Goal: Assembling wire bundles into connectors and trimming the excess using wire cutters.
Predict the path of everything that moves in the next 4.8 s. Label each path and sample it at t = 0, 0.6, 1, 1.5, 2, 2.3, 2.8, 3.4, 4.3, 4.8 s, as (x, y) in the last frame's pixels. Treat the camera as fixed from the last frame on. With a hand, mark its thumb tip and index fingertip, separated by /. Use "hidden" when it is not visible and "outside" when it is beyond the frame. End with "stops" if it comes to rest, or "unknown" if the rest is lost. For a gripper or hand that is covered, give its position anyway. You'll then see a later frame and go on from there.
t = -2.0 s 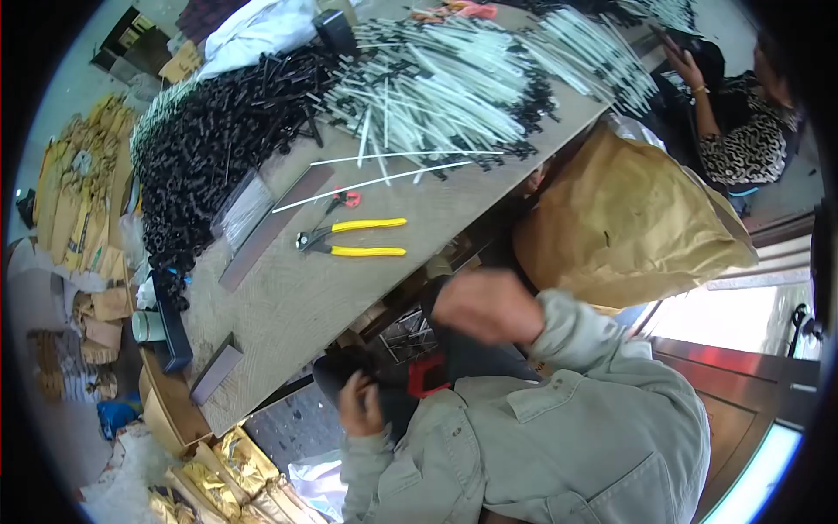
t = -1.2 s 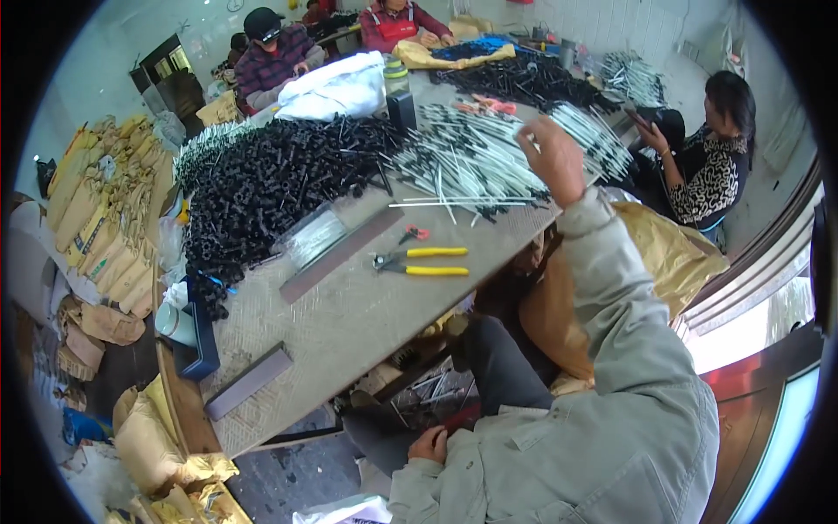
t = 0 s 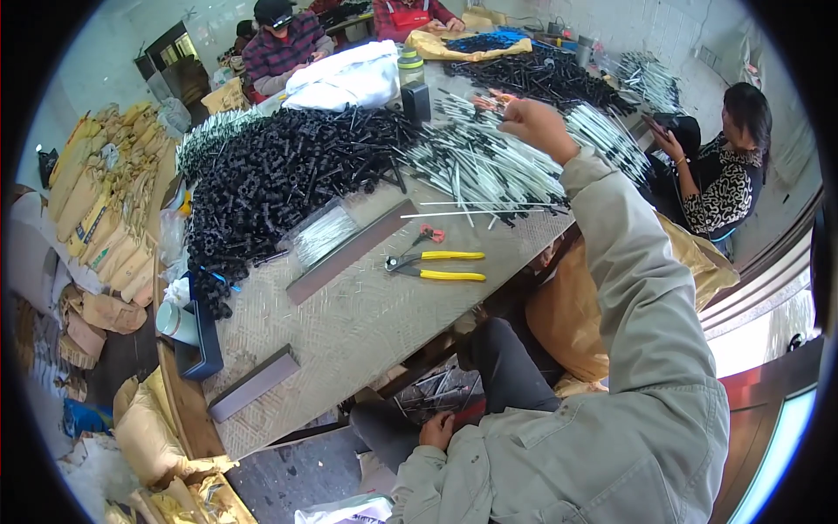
bundle of white rods with black connectors: hidden (505, 327) (424, 367) (429, 379) (459, 362) (465, 369) (475, 344) (443, 355) (457, 365) (447, 346)
white rod assembly with black connectors: hidden hidden hidden hidden (617, 159) (708, 270) (543, 340) hidden hidden hidden
white rod assembly with black connectors: hidden hidden hidden hidden hidden hidden hidden hidden (521, 117) (562, 256)
left hand: (453, 416)/(451, 413) (458, 353)/(431, 317) (381, 342)/(396, 334) (410, 351)/(402, 344) (447, 342)/(458, 325) (450, 345)/(465, 335) (456, 310)/(467, 292) (418, 336)/(423, 320) (450, 345)/(461, 338) (439, 318)/(450, 302)
right hand: (503, 128)/(514, 121) (517, 295)/(520, 286) (470, 309)/(467, 286) (503, 147)/(504, 143) (632, 166)/(623, 158) (743, 274)/(740, 270) (561, 319)/(558, 305) (536, 112)/(536, 111) (524, 119)/(527, 117) (580, 258)/(566, 242)

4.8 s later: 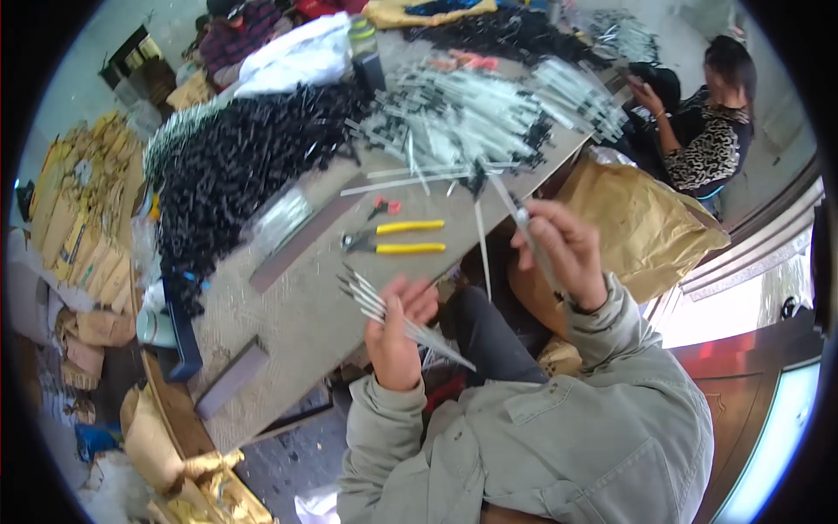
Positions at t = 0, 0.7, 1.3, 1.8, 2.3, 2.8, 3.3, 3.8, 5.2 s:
bundle of white rods with black connectors: (403, 325) (388, 341) (399, 341) (403, 342) (413, 346) (423, 347) stops
white rod assembly with black connectors: (519, 220) (380, 315) hidden hidden hidden hidden hidden hidden hidden
white rod assembly with black connectors: hidden hidden hidden (416, 87) (400, 91) (404, 92) (400, 97) (419, 125) (409, 165)
left hand: (391, 296)/(404, 277) (354, 320)/(352, 304) (386, 325)/(403, 315) (389, 323)/(404, 315) (385, 324)/(402, 316) (393, 322)/(408, 314) (406, 320)/(421, 313) stops
right hand: (540, 221)/(523, 204) (456, 248)/(446, 240) (469, 108)/(472, 106) (437, 101)/(441, 81) (432, 105)/(438, 95) (429, 118)/(434, 104) (430, 110)/(426, 101) (452, 115)/(437, 109) (446, 143)/(440, 134)

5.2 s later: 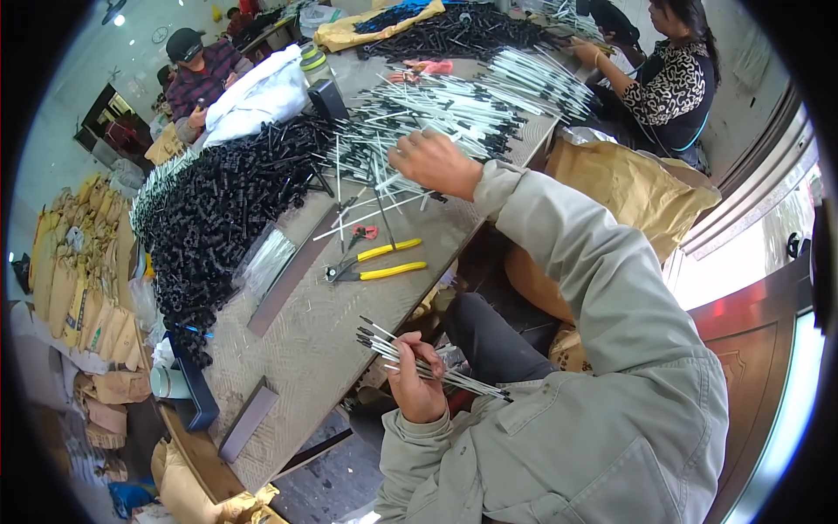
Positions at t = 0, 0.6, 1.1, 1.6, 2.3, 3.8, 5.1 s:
bundle of white rods with black connectors: (426, 364) (425, 363) (418, 369) (422, 362) (449, 314) (385, 379) (381, 321)
white rod assembly with black connectors: hidden hidden hidden (395, 128) (604, 286) (426, 369) hidden
left hand: (396, 346)/(415, 336) (398, 343)/(416, 335) (393, 347)/(410, 339) (400, 342)/(416, 334) (433, 283)/(447, 267) (325, 372)/(321, 342) (322, 311)/(345, 309)
right hand: (408, 161)/(401, 153) (420, 117)/(427, 103) (448, 83)/(456, 80) (414, 127)/(421, 114) (625, 273)/(612, 279) (508, 330)/(502, 323) (506, 144)/(510, 136)

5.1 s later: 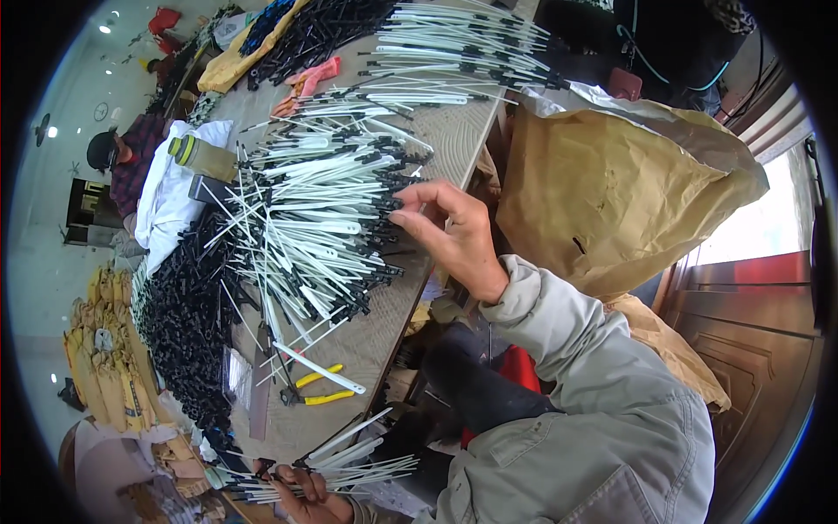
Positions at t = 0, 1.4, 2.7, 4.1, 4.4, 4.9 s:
bundle of white rods with black connectors: (321, 472) (315, 458) (315, 464) (319, 475) (319, 488) (330, 502)
left hand: (270, 487)/(287, 476) (257, 466)/(275, 466) (260, 480)/(271, 467) (264, 496)/(286, 492) (270, 512)/(292, 509) outside/(302, 523)
right hand: (398, 220)/(403, 200) (407, 178)/(413, 163) (412, 129)/(410, 118) (451, 132)/(449, 122) (446, 140)/(447, 126) (425, 154)/(429, 142)

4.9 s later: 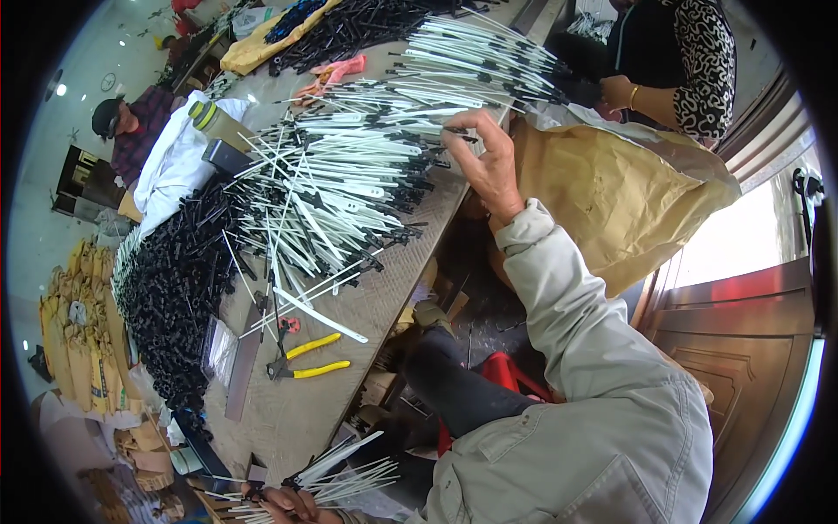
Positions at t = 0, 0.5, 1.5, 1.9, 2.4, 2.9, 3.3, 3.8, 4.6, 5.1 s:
bundle of white rods with black connectors: (312, 485) (311, 491) (318, 497) (325, 488) (320, 504) (317, 520) (318, 505) (341, 497) (347, 502) (349, 502)
white rod assembly with black connectors: (275, 290) (275, 290) (275, 290) (275, 290) (275, 290) (275, 290) (275, 290) (269, 275) (319, 215) (268, 238)
left hand: (254, 508)/(280, 506) (248, 518)/(277, 515) (263, 522)/(270, 507) (292, 497)/(282, 477) (313, 509)/(316, 499) (301, 517)/(294, 506) (302, 507)/(302, 487) (332, 491)/(345, 486) (338, 498)/(348, 492) (340, 498)/(354, 491)
right hand: (448, 138)/(453, 127) (422, 133)/(429, 123) (469, 148)/(472, 137) (480, 122)/(472, 107) (291, 144)/(313, 132) (327, 153)/(341, 143) (282, 205)/(270, 191) (276, 254)/(264, 256) (339, 194)/(306, 193) (325, 214)/(285, 208)

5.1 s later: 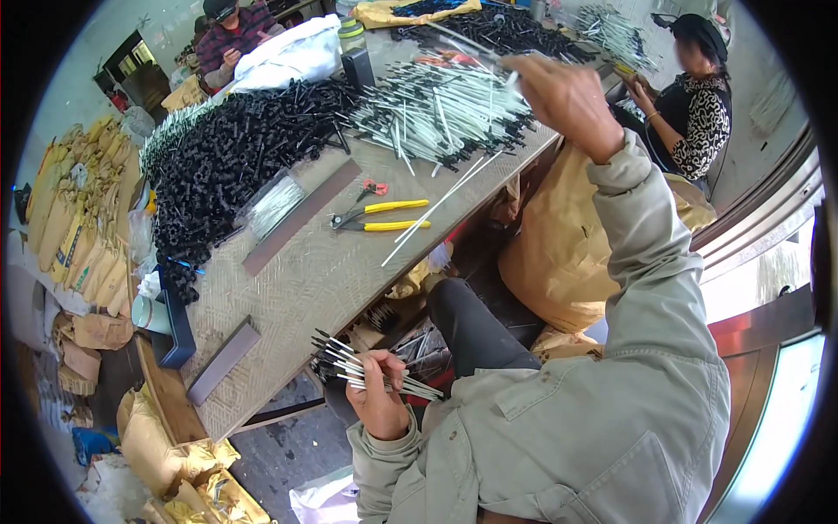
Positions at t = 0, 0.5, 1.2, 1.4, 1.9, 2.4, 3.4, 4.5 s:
bundle of white rods with black connectors: (373, 369) (381, 368) (397, 358) (397, 366) (400, 365) (346, 368) (375, 343) (387, 351)
white rod assembly with black connectors: (508, 68) (581, 36) (531, 125) (485, 145) (189, 334) (448, 139) (414, 309) (369, 334)
left hand: (365, 360)/(383, 357) (370, 356)/(390, 353) (391, 347)/(410, 347) (385, 353)/(405, 353) (376, 347)/(393, 344) (295, 348)/(299, 324) (368, 316)/(378, 305) (327, 346)/(334, 322)
right hand: (523, 81)/(509, 68) (572, 45)/(562, 28) (549, 136)/(526, 115) (499, 149)/(482, 127) (230, 343)/(247, 322) (455, 160)/(437, 132) (413, 321)/(407, 309) (585, 156)/(570, 142)

